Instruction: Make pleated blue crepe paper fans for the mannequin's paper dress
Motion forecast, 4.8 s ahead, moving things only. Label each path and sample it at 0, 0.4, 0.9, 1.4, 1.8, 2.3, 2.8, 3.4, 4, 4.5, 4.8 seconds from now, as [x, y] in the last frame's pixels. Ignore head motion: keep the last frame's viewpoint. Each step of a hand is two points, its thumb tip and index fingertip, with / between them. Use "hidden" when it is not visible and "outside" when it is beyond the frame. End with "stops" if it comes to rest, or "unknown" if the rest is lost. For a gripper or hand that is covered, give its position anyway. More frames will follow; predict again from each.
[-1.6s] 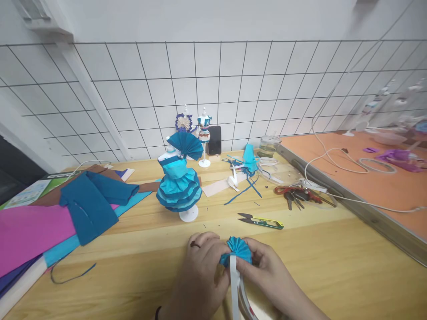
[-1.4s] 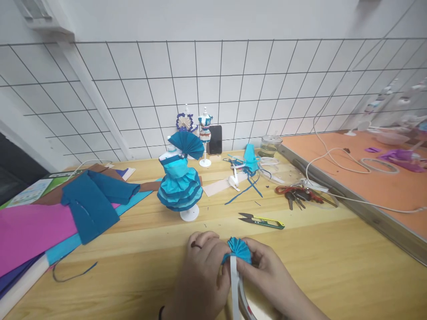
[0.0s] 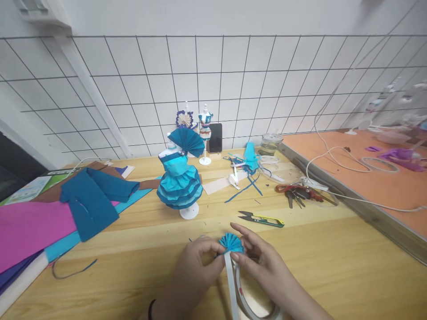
small pleated blue crepe paper fan: [231, 244] [231, 245] [225, 242] [226, 246] [226, 244] [225, 243] [229, 252] [230, 254] [230, 255] [227, 250] [223, 241]
roll of white double-sided tape: [257, 293] [257, 293] [237, 299] [237, 299] [242, 305] stops
yellow and black thread snips: [262, 220] [262, 220] [262, 220] [262, 220] [262, 220] [262, 246] [253, 256] stops
left hand: [226, 256]/[231, 259] [221, 255]/[228, 258] [215, 254]/[221, 256] [224, 258]/[217, 254] [226, 255]/[215, 253] [226, 253]/[214, 250] [231, 259]/[221, 256] [233, 265]/[223, 259] [233, 264]/[224, 259] [232, 259]/[220, 255] [227, 251]/[216, 247]
right hand: [233, 252]/[230, 225] [235, 249]/[237, 218] [237, 284]/[227, 277] [240, 292]/[227, 286] [263, 246]/[249, 238] [264, 244]/[254, 246] [249, 263]/[243, 262] [246, 265]/[247, 270] [247, 262]/[252, 270] [246, 260]/[246, 266] [252, 261]/[248, 266]

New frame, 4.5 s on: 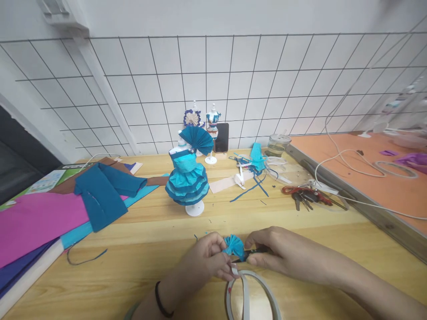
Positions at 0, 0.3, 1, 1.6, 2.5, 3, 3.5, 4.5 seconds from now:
small pleated blue crepe paper fan: [233, 247] [228, 238] [223, 228] [220, 224] [224, 233] [227, 230] [229, 231] [232, 245]
roll of white double-sided tape: [253, 302] [253, 302] [242, 284] [254, 283] hidden hidden [373, 260] [350, 245]
yellow and black thread snips: [252, 252] [255, 254] [279, 227] stops
left hand: [238, 255]/[226, 251] [233, 248]/[221, 244] [229, 237]/[217, 236] [222, 233]/[215, 234] [225, 241]/[220, 242] [231, 239]/[221, 243] [233, 241]/[224, 245] [222, 252]/[231, 253]
right hand: [252, 257]/[251, 263] [257, 258]/[253, 263] [248, 258]/[248, 258] [259, 258]/[263, 267] unknown

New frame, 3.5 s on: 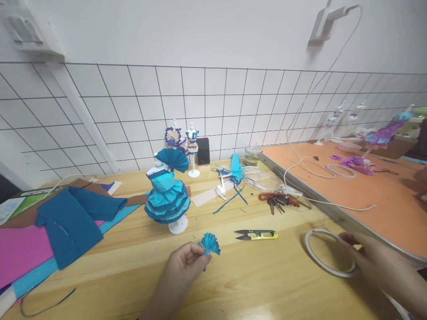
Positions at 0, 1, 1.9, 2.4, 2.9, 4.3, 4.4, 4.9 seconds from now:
small pleated blue crepe paper fan: [209, 245] [212, 259] [211, 260] [209, 257] [207, 252] [207, 267] stops
roll of white double-sided tape: [330, 252] [311, 244] stops
left hand: [213, 255]/[205, 260] [204, 269]/[213, 268] [200, 267]/[208, 267] [203, 264]/[199, 243] [199, 251]/[200, 245] [202, 254]/[199, 240] [202, 253]/[198, 239] [203, 257]/[200, 240]
right hand: [335, 233]/[336, 239] [217, 264]/[196, 235] [216, 259]/[212, 261] [219, 258]/[213, 260] [212, 263]/[210, 246] [210, 253]/[209, 247] [211, 255]/[209, 247] [214, 253]/[209, 243]

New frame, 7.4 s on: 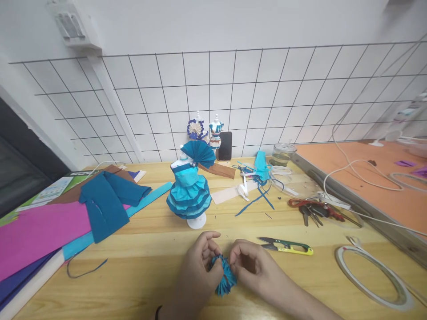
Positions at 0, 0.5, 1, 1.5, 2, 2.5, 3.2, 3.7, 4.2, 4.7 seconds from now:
small pleated blue crepe paper fan: [224, 276] [230, 275] [227, 270] [228, 273] [228, 271] [228, 270] [232, 277] [230, 284] [226, 269] [228, 274]
left hand: [220, 263]/[218, 238] [222, 263]/[222, 239] [221, 271]/[226, 243] [222, 262]/[220, 238] [224, 271]/[227, 241] [220, 265]/[227, 240] [223, 268]/[226, 238] [226, 265]/[222, 235] [224, 258]/[222, 238] [226, 256]/[229, 251]
right hand: [237, 270]/[233, 271] [232, 266]/[233, 267] [231, 268]/[229, 272] [232, 266]/[233, 271] [231, 265]/[233, 269] [234, 265]/[234, 270] [234, 269]/[234, 272] [233, 268]/[234, 270] [233, 258]/[233, 262] [234, 260]/[238, 265]

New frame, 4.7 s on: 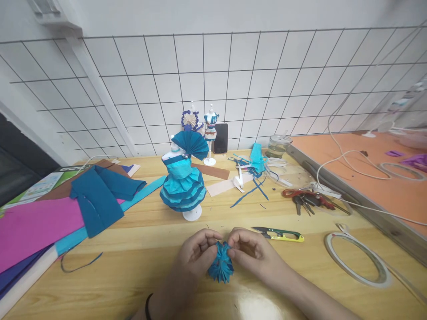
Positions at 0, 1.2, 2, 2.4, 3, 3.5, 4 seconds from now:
small pleated blue crepe paper fan: [222, 263] [225, 262] [226, 259] [227, 260] [229, 261] [218, 242] [225, 243]
left hand: [220, 247]/[223, 241] [224, 248]/[219, 253] [222, 246]/[218, 251] [226, 249]/[221, 255] [226, 247]/[220, 253] [211, 227]/[207, 232] [215, 238]/[216, 236]
right hand: [228, 250]/[232, 255] [231, 255]/[236, 261] [232, 252]/[236, 258] [231, 252]/[233, 252] [232, 253]/[233, 255] [233, 238]/[227, 242] [233, 242]/[230, 244]

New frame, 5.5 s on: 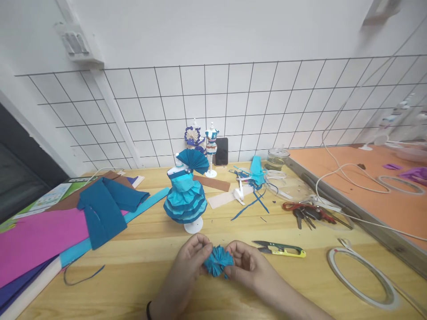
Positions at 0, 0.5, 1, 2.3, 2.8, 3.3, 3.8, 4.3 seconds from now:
small pleated blue crepe paper fan: [218, 260] [219, 264] [220, 264] [221, 261] [228, 246] [214, 252] [222, 260] [222, 257]
left hand: [214, 243]/[210, 249] [220, 254]/[214, 260] [222, 255]/[216, 258] [220, 248]/[213, 255] [212, 241]/[221, 253] [214, 247]/[217, 245] [230, 271]/[224, 243] [221, 262]/[211, 230]
right hand: [222, 270]/[226, 262] [226, 269]/[225, 259] [224, 262]/[225, 266] [224, 257]/[229, 266] [238, 259]/[233, 258] [234, 251]/[232, 243] [225, 254]/[225, 240] [221, 257]/[226, 261]

